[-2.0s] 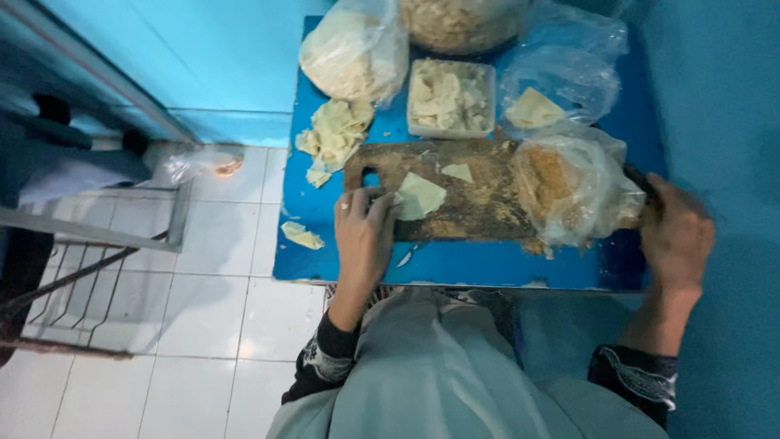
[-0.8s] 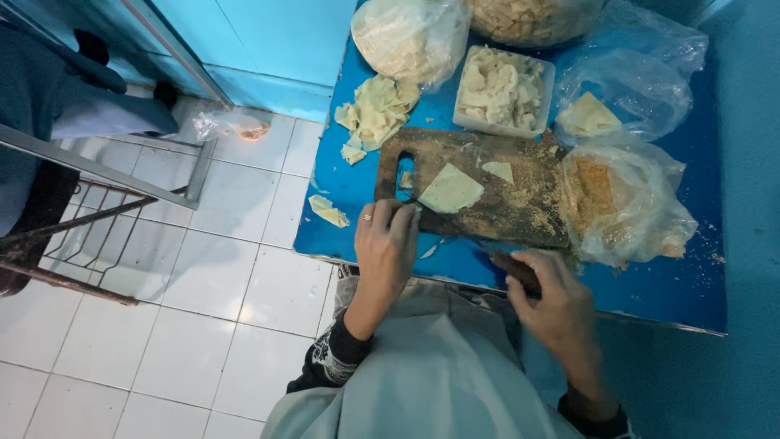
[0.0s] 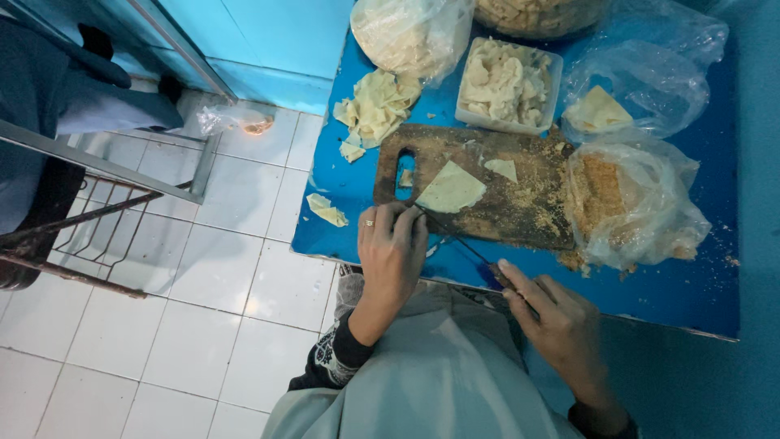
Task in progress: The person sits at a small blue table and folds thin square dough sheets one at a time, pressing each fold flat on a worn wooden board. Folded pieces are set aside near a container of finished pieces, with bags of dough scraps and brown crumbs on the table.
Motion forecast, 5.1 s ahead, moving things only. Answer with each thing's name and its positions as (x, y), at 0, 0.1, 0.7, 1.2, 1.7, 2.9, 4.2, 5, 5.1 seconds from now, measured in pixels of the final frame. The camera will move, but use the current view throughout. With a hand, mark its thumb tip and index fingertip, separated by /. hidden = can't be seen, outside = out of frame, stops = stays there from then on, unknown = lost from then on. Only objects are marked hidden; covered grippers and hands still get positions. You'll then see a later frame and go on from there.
knife with brown handle: (483, 262) (478, 266) (477, 263) outside (705, 197) hidden (700, 206) stops
trimmed dough piece: hidden hidden hidden (414, 215) (461, 215) (436, 197) (448, 202) stops
small triangular dough scrap: (502, 168) (502, 168) (502, 168) (502, 168) (502, 168) (502, 168) (502, 168) (480, 168) hidden
left hand: (418, 218)/(414, 212) (417, 218)/(413, 213) (416, 220)/(412, 217) (410, 222)/(405, 210) (453, 210)/(459, 198) (462, 198)/(450, 173) (433, 197)/(428, 176) stops
right hand: (508, 295)/(506, 263) (504, 301)/(501, 267) (500, 294)/(497, 257) (747, 270)/(779, 252) (716, 228)/(737, 211) (620, 13)/outside (482, 198)/(487, 176) (489, 174)/(487, 153) (473, 194)/(464, 173)

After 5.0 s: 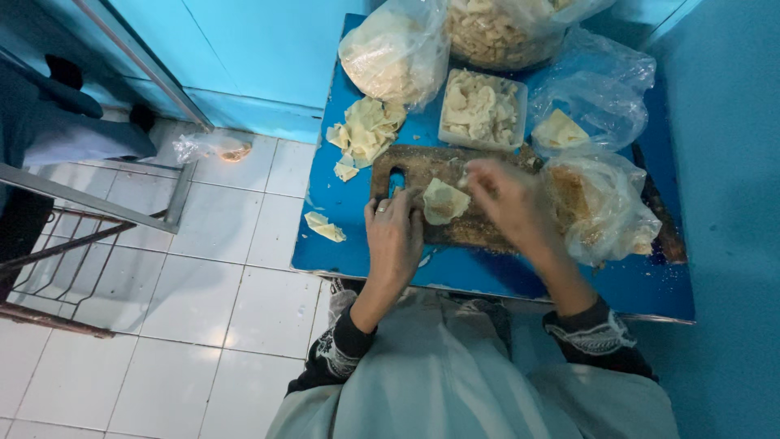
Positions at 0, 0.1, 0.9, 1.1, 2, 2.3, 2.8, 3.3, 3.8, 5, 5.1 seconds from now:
thin dough sheet: (446, 198) (437, 196) (445, 198) (441, 196) (437, 192) (437, 189) (438, 188) (438, 188) (430, 184) hidden hidden
left hand: (415, 211)/(418, 190) (418, 210)/(418, 190) (437, 207)/(430, 192) (439, 208)/(431, 197) (434, 205)/(426, 200) (431, 201)/(425, 191) (431, 199)/(427, 188) (428, 194)/(426, 184) (407, 202)/(418, 172) (376, 214)/(372, 196) (372, 214)/(368, 196)
right hand: (472, 186)/(470, 167) (460, 204)/(451, 186) (464, 197)/(472, 194) (461, 199)/(461, 189) (450, 212)/(450, 199) (446, 201)/(450, 194) (448, 204)/(453, 193) (446, 200)/(452, 190) (442, 177)/(444, 167) (631, 1)/outside (591, 73)/(594, 63)

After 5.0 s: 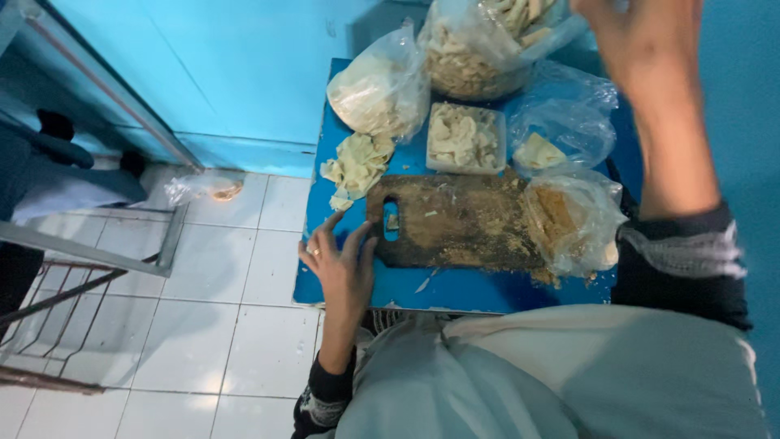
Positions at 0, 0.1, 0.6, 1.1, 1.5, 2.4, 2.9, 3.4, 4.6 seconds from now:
clear plastic bag: (567, 116) (567, 116) (567, 116) (591, 131) (578, 204) (624, 194) (702, 54) (597, 94) (566, 106)
stack of dough sheets: (537, 152) (537, 152) (529, 152) (540, 158) (418, 252) (658, 316) (670, 336) (630, 280) (460, 219)
elongated dough scrap: (323, 258) (323, 258) (323, 258) (323, 258) (323, 258) (323, 258) (323, 258) (323, 258) (309, 217)
left hand: (373, 242)/(368, 225) (369, 242)/(364, 225) (375, 248)/(367, 230) (397, 257)/(388, 220) (349, 253)/(335, 223) (580, 155)/(577, 149) (674, 28)/(676, 27) (597, 127)/(605, 82) (324, 208)/(316, 205)
right hand: (589, 34)/(603, 22) (562, 98)/(563, 88) (527, 168)/(537, 132) (535, 173)/(544, 142) (416, 256)/(415, 234) (673, 321)/(703, 291) (679, 341)/(711, 321) (640, 293)/(660, 266) (464, 223)/(468, 193)

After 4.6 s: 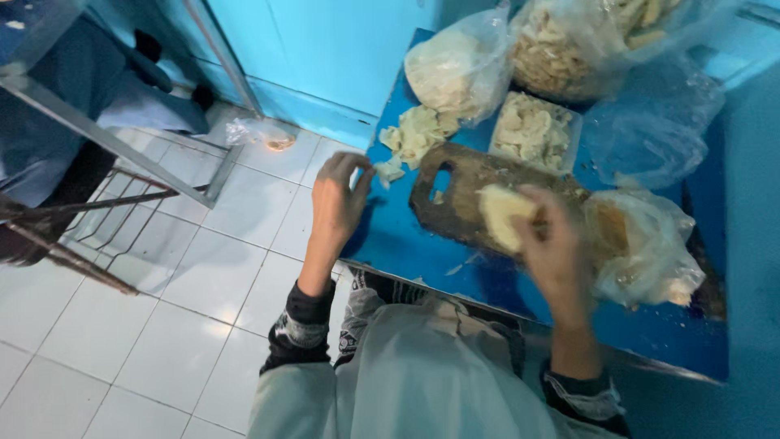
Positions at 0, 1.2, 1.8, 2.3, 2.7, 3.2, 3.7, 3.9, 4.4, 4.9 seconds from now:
stack of dough sheets: (506, 216) (572, 254) (485, 213) (485, 224) (480, 223) (420, 218) (395, 213) stops
thin dough sheet: hidden hidden hidden hidden hidden (538, 226) (476, 218) (479, 235) (483, 240) (484, 226)
left hand: (373, 173)/(367, 168) (409, 211)/(407, 188) (467, 222)/(474, 206) (480, 238)/(480, 228) (476, 238)/(476, 218) (409, 221)/(404, 196) (462, 225)/(474, 217) (458, 226)/(472, 226) (473, 248)/(475, 228) (480, 253)/(468, 200)
right hand: (508, 222)/(520, 192) (571, 263)/(583, 234) (491, 245)/(499, 222) (498, 243)/(500, 236) (502, 240)/(500, 236) (565, 225)/(553, 217) (485, 244)/(490, 231) (505, 241)/(510, 221) (504, 237)/(513, 215) (496, 245)/(501, 233)

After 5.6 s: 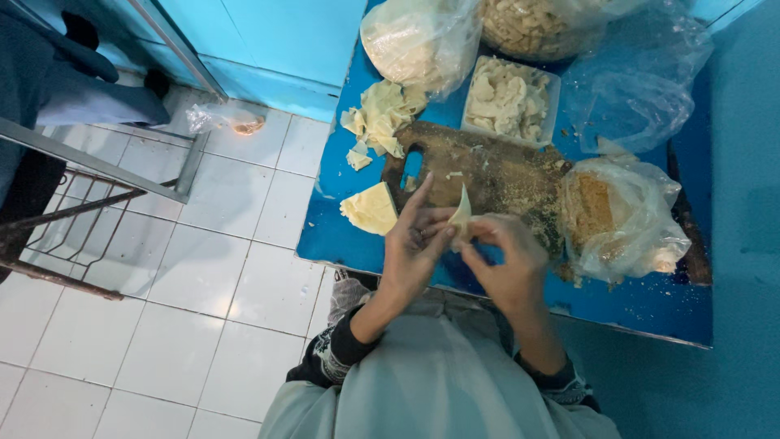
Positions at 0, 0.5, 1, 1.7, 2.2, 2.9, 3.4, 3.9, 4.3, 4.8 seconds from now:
thin dough sheet: hidden (488, 216) (482, 226) (459, 199) (459, 199) (446, 200) (443, 188) (453, 183) stops
thin dough sheet: (461, 215) (461, 225) (442, 235) (407, 214) (448, 239) (410, 243) (405, 248) (439, 251) (454, 207) (448, 209)
left hand: (451, 232)/(427, 176) (445, 234)/(426, 179) (422, 237)/(411, 186) (405, 231)/(381, 184) (443, 243)/(418, 188) (415, 231)/(400, 191) (413, 233)/(399, 193) (438, 233)/(434, 192) (439, 200)/(444, 171) (447, 216)/(447, 196)
right hand: (466, 236)/(477, 219) (503, 215)/(509, 205) (493, 220)/(495, 186) (477, 223)/(483, 179) (467, 253)/(460, 200) (462, 201)/(462, 173) (453, 174)/(452, 159) (457, 230)/(450, 194) (458, 196)/(464, 161) (512, 143)/(510, 120)

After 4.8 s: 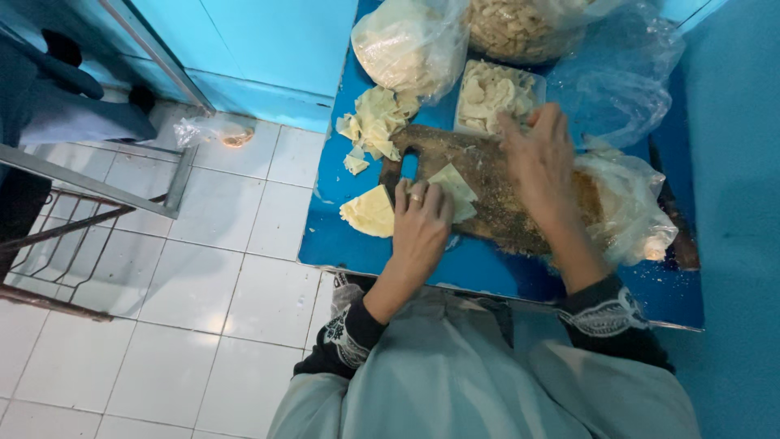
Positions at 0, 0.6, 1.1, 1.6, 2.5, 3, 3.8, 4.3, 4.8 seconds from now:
thin dough sheet: (458, 205) (458, 205) (458, 205) (458, 205) (458, 205) (458, 205) (442, 198) (442, 193) (443, 189)
left hand: (445, 214)/(444, 195) (445, 216)/(448, 194) (443, 219)/(443, 197) (437, 218)/(440, 200) (421, 206)/(412, 197) (424, 206)/(419, 204) (432, 206)/(434, 192) (427, 209)/(428, 201) (433, 198)/(431, 191)
right hand: (504, 141)/(501, 119) (500, 145)/(506, 127) (469, 212)/(445, 170) (540, 199)/(530, 159) (584, 200)/(600, 176) (459, 208)/(456, 194) (461, 212)/(459, 199) (452, 228)/(456, 208) (454, 200)/(458, 189)

